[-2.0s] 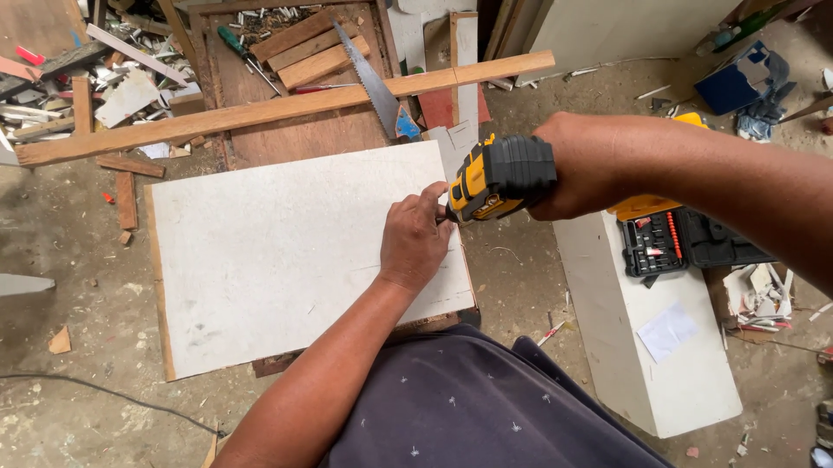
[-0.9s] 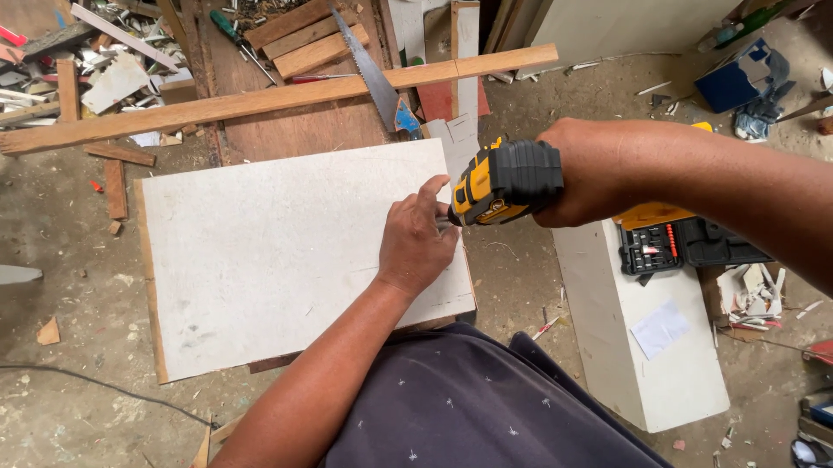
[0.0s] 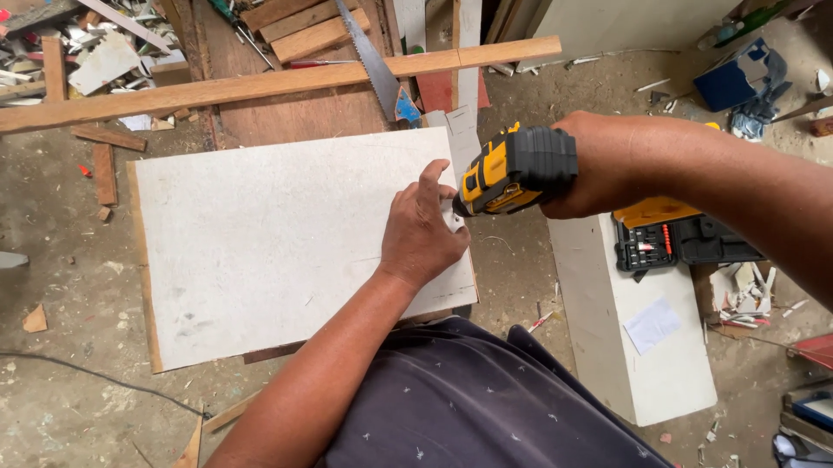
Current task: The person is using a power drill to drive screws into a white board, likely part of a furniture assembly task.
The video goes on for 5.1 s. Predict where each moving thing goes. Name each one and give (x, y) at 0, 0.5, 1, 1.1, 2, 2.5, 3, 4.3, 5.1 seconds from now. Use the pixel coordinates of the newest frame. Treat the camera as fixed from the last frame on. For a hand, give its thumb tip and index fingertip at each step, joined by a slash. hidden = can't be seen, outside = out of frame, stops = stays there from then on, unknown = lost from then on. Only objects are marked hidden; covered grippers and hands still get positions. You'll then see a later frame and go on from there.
yellow and black cordless drill: (521, 170) (516, 177) (516, 181) (516, 173) (533, 282) (539, 314) (551, 337) (583, 355) (600, 265)
white board wooden box: (299, 244) (298, 245) (307, 245) (303, 239) (338, 235) (324, 231) stops
left hand: (451, 229)/(449, 167) (451, 227)/(447, 168) (453, 226)/(449, 166) (459, 225)/(448, 167) (181, 251)/(120, 238) (168, 250)/(156, 268) (111, 321)/(130, 306) (315, 322)/(312, 320) (309, 342)/(311, 331)

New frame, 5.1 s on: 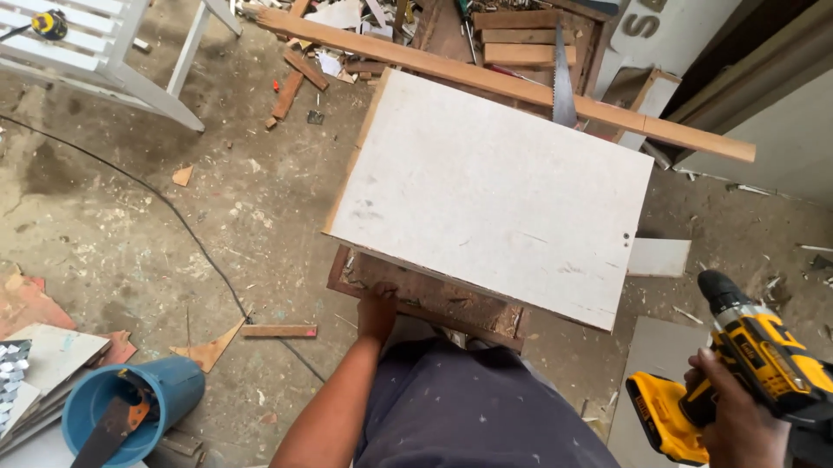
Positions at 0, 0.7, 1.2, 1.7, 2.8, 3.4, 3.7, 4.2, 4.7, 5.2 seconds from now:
yellow and black cordless drill: (748, 371) (641, 278) (507, 230) (501, 148) (503, 74) (510, 87) (505, 91) stops
white board wooden box: (495, 199) (495, 199) (480, 199) (486, 195) (475, 192) (479, 184) (480, 189) (473, 185) (473, 184) (455, 168)
left hand: (394, 296)/(398, 289) (339, 143)/(346, 145) (327, 105)/(337, 99) (351, 138)/(351, 143) (347, 143)/(363, 144) (343, 141)/(354, 143) (291, 145)/(299, 139) (308, 160)/(310, 157) (333, 202)/(339, 188) (334, 124)/(334, 117)
right hand: (702, 394)/(696, 358) (602, 288)/(596, 288) (489, 222)/(477, 209) (502, 141)/(474, 146) (497, 39)/(478, 53) (502, 58)/(480, 74) (501, 63)/(478, 79) (495, 63)/(474, 76) stops

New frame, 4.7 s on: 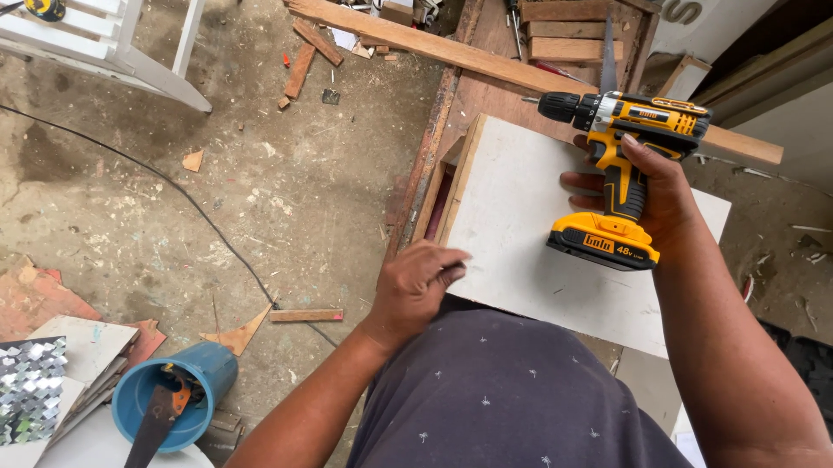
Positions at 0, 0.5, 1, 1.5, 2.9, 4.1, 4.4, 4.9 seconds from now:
yellow and black cordless drill: (623, 160) (620, 161) (621, 160) (623, 160) (633, 145) (592, 78) (573, 73) (562, 67)
left hand: (461, 270)/(468, 257) (452, 188)/(453, 181) (452, 191)/(456, 185) (486, 117)/(486, 112) (483, 131)/(490, 95) (476, 128)/(490, 99) (481, 128)/(487, 98) (479, 135)/(467, 138)
right hand: (624, 142)/(582, 137) (622, 142)/(584, 132) (622, 142)/(583, 132) (625, 137)/(588, 139) (618, 139)/(594, 135) (603, 130)/(580, 105) (586, 114)/(587, 103) (593, 114)/(589, 105)

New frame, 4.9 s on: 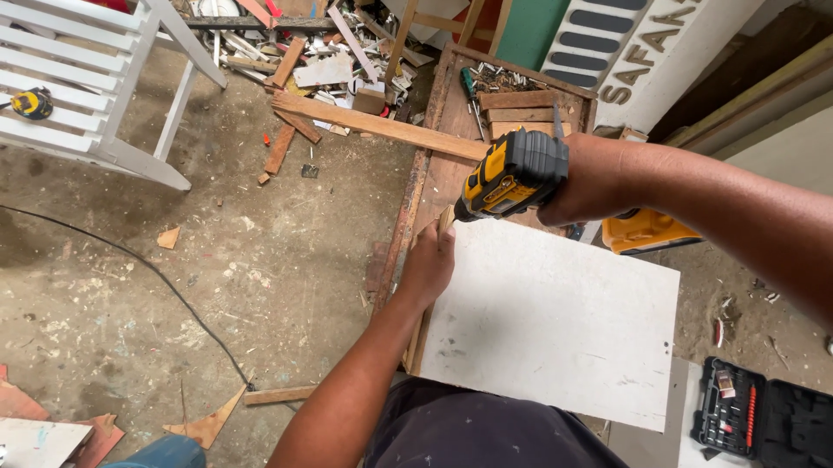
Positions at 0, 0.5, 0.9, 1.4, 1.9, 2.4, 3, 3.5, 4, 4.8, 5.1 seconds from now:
yellow and black cordless drill: (521, 178) (517, 178) (524, 175) (516, 175) (516, 179) (510, 183) (506, 188) (529, 180) (605, 304) (597, 302) (593, 304)
left hand: (453, 226)/(442, 223) (448, 227)/(446, 228) (448, 228)/(443, 200) (446, 231)/(443, 202) (445, 230)/(443, 201) (448, 237)/(443, 205) (446, 237)/(441, 206) (448, 228)/(442, 200) (347, 312)/(346, 312) (436, 368)/(442, 363) (440, 378)/(441, 368)
right hand: (551, 217)/(547, 208) (552, 215)/(548, 204) (554, 213)/(550, 207) (550, 209)/(547, 204) (547, 214)/(543, 206) (536, 217)/(529, 202) (536, 219)/(525, 204) (562, 214)/(552, 183) (614, 302)/(606, 271) (606, 292)/(598, 271) (608, 295)/(598, 275)

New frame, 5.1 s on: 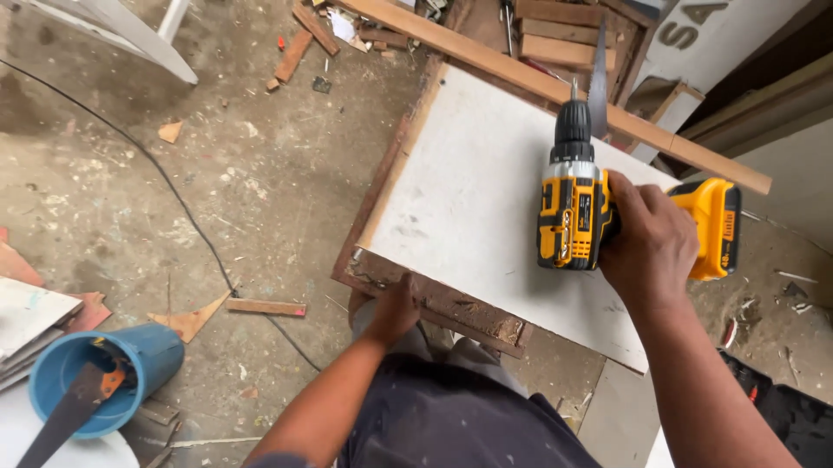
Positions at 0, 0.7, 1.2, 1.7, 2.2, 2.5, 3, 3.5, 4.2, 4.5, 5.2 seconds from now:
yellow and black cordless drill: (592, 214) (586, 221) (563, 258) (544, 246) (527, 239) (522, 237) (482, 228) (452, 219) (403, 218) (390, 223) (391, 195)
left hand: (412, 301)/(415, 291) (372, 207)/(370, 179) (371, 220)/(377, 223) (371, 229)/(377, 203) (362, 232)/(372, 199) (367, 230)/(371, 201) (368, 229)/(373, 204) (368, 236)/(369, 204) (387, 260)/(371, 195) (374, 263)/(371, 195) (392, 264)/(374, 198)
right hand: (612, 206)/(606, 175) (605, 224)/(594, 180) (528, 288)/(530, 261) (512, 285)/(519, 289) (502, 287)/(493, 264) (495, 284)/(479, 256) (483, 279)/(466, 263) (492, 255)/(466, 225) (453, 245)/(432, 225) (438, 244)/(430, 231) (452, 231)/(455, 223)

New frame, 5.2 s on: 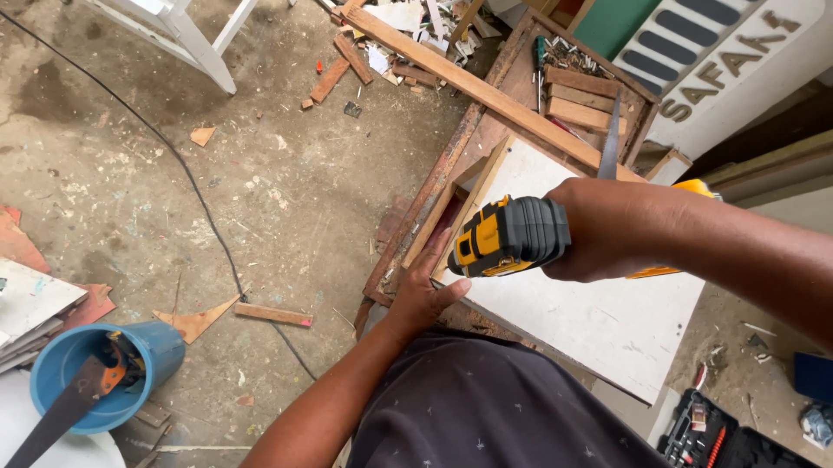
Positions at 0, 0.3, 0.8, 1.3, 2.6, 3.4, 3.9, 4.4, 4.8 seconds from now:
yellow and black cordless drill: (513, 238) (510, 243) (504, 249) (500, 261) (710, 242) (748, 371) (704, 365) (707, 364) (700, 361)
white board wooden box: (566, 264) (567, 265) (562, 265) (558, 268) (588, 283) (602, 286) (569, 261) stops
left hand: (470, 287)/(450, 229) (469, 289)/(448, 231) (468, 289)/(448, 233) (465, 293)/(445, 234) (462, 268)/(458, 227) (551, 309)/(553, 263) (528, 349)/(551, 299) (463, 340)/(468, 339) (428, 317)/(432, 309)
right hand: (566, 271)/(563, 264) (558, 271)/(551, 265) (553, 279)/(539, 267) (546, 291)/(531, 273) (675, 277)/(682, 242) (757, 376)/(725, 356) (716, 371)/(678, 335) (711, 373)/(680, 343) (708, 370)/(674, 338)

